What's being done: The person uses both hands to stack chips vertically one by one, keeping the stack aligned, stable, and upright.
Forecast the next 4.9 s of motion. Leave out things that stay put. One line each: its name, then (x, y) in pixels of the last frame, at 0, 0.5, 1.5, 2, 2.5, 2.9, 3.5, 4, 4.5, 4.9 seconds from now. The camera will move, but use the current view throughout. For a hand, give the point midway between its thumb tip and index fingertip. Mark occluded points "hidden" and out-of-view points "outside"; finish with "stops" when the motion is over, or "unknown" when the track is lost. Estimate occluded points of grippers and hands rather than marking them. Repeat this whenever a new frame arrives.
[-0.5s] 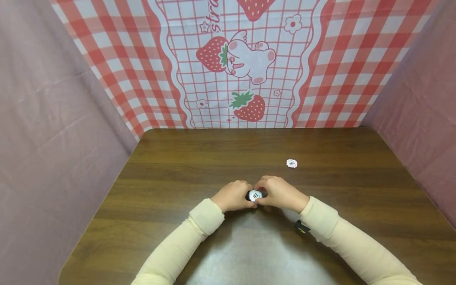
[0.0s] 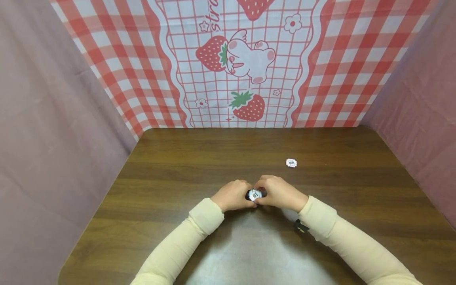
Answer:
white and purple poker chip: (291, 163) (291, 163) (291, 163) (291, 162) (291, 162) (291, 162) (289, 165) (276, 172) (262, 187) (257, 194)
right hand: (259, 195) (259, 196) (276, 166) (292, 159) (293, 162) (294, 164) (292, 166) (279, 172) (265, 188) (261, 194)

